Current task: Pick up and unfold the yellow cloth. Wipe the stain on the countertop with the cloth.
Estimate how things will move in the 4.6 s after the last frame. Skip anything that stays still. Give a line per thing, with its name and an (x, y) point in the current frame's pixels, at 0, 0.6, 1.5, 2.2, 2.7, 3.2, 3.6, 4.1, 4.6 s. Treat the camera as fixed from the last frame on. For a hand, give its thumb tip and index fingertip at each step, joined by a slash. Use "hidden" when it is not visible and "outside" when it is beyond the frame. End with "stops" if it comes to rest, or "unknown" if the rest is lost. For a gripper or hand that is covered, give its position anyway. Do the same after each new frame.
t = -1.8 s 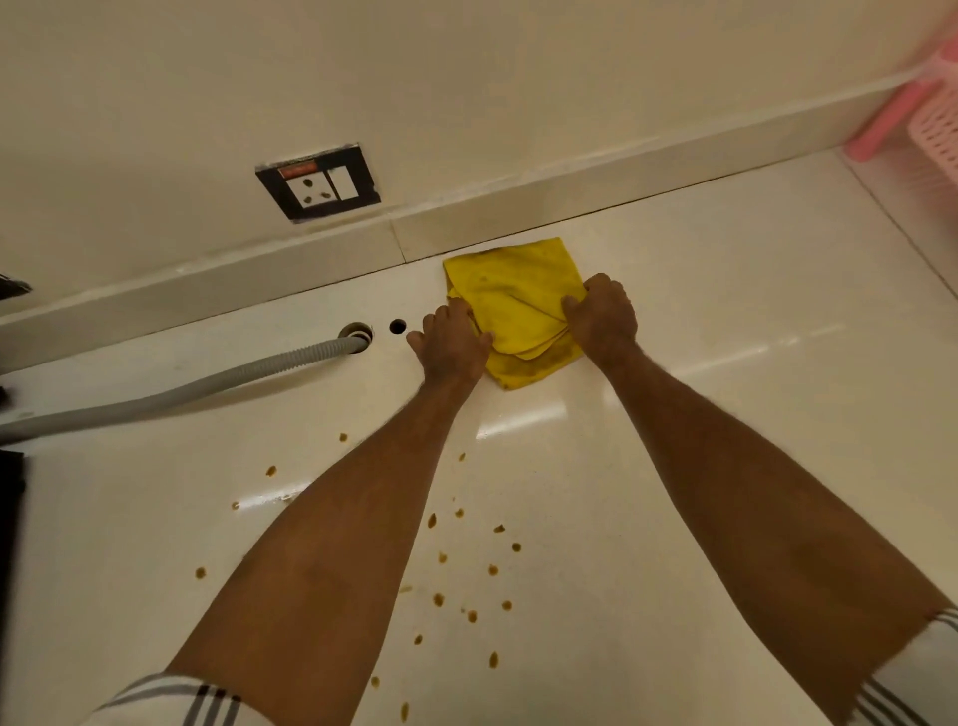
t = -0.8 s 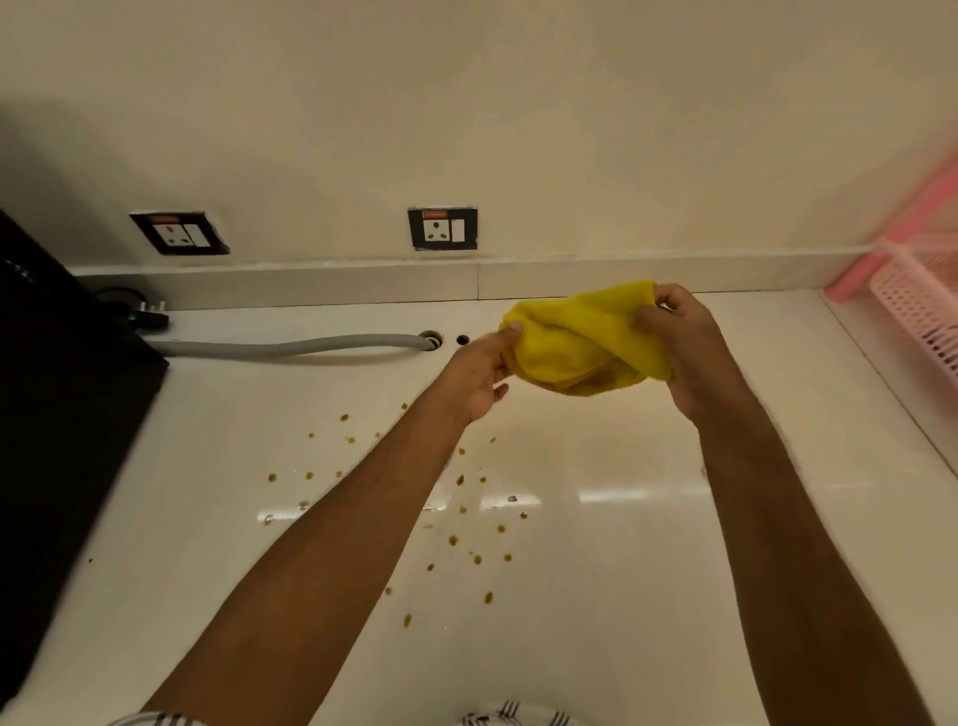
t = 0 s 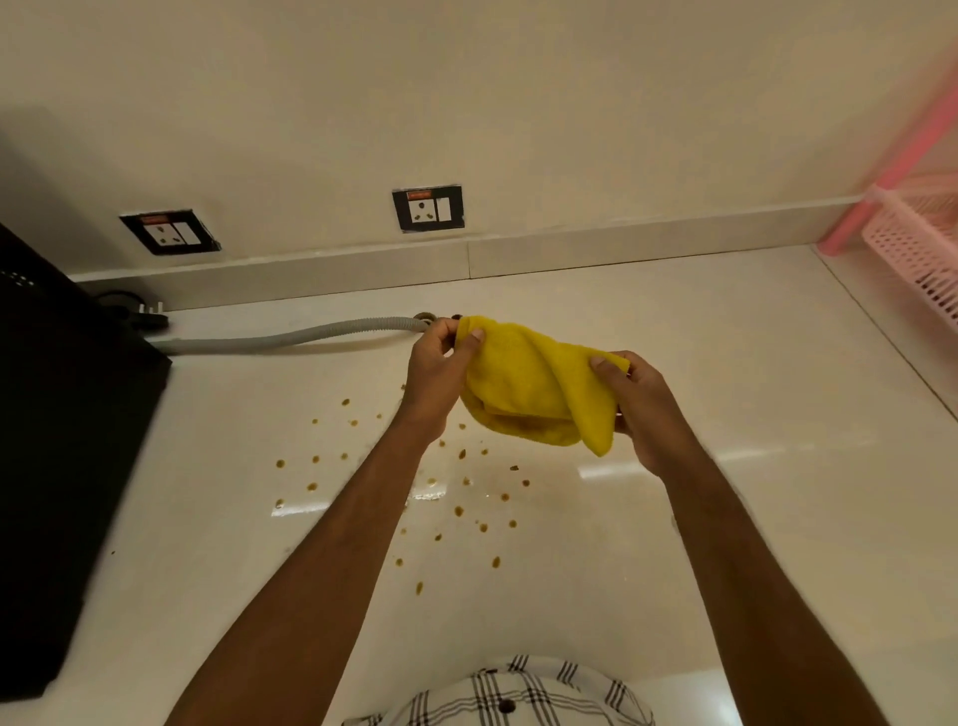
yellow cloth: (539, 382) (572, 490) (580, 516) (456, 591) (442, 575) (434, 594) (408, 601) (341, 602) (316, 605)
left hand: (474, 333)/(475, 337) (546, 529)/(539, 527) (404, 621)/(387, 578) (376, 651)/(363, 607) (371, 648)/(363, 606) (372, 648)/(362, 605) (276, 629)/(256, 593) (243, 610)/(221, 582) (242, 610)/(221, 583)
right hand: (597, 360)/(589, 361) (582, 439)/(582, 412) (542, 507)/(560, 474) (434, 581)/(456, 536) (413, 562)/(431, 516) (409, 581)/(426, 533) (370, 590)/(395, 544) (315, 609)/(319, 558) (296, 612)/(293, 563)

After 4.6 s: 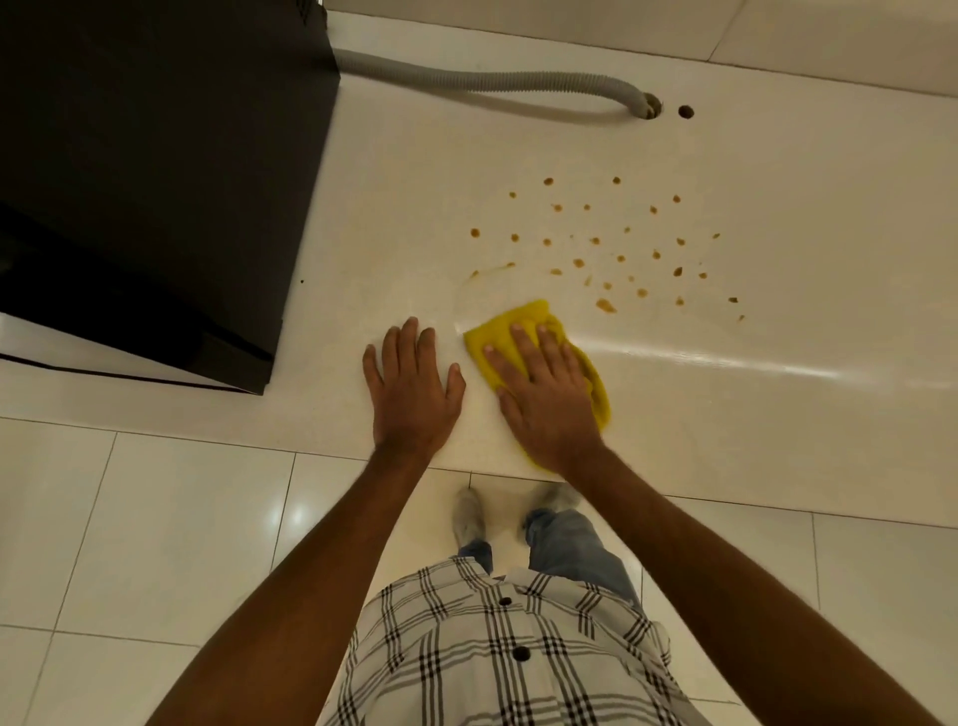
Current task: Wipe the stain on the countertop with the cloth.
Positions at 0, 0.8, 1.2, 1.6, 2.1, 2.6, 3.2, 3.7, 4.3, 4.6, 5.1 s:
yellow cloth: (536, 377) (480, 299) (548, 344) (562, 274) (505, 300) (558, 379) (647, 346) (657, 260) (694, 229) (522, 207) (680, 270)
left hand: (450, 365)/(421, 336) (450, 365)/(420, 337) (449, 364)/(420, 336) (446, 364)/(420, 335) (442, 364)/(419, 336) (443, 366)/(418, 336) (596, 341)/(579, 309) (694, 269)/(664, 233) (724, 250)/(717, 210) (549, 220)/(522, 187) (710, 287)/(706, 246)
right hand: (507, 380)/(504, 335) (450, 303)/(443, 262) (501, 343)/(511, 299) (537, 280)/(542, 243) (474, 306)/(468, 266) (521, 369)/(528, 325) (635, 320)/(642, 292) (796, 370)/(809, 346) stops

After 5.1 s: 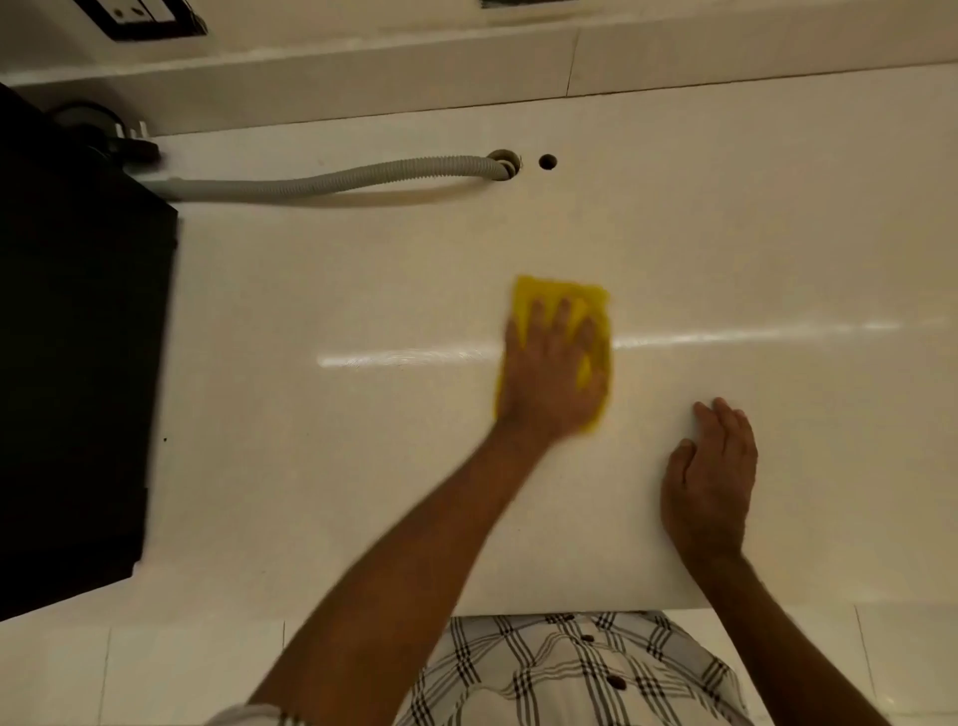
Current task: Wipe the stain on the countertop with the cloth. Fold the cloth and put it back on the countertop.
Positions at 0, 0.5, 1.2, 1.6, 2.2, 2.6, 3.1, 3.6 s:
yellow cloth: (555, 352) (322, 360) (538, 485) (468, 441) (541, 413) (632, 309) (760, 122) (734, 116)
left hand: (588, 367)/(579, 320) (368, 353)/(339, 321) (575, 514)/(581, 453) (441, 394)/(411, 378) (536, 372)/(535, 363) (565, 321)/(527, 305) (675, 141)/(659, 139) (675, 110)/(653, 108)
right hand: (698, 446)/(713, 413) (695, 446)/(711, 413) (702, 449)/(710, 414) (672, 443)/(691, 407) (557, 390)/(565, 338) (663, 294)/(670, 283) (867, 65)/(859, 67) (806, 97)/(816, 87)

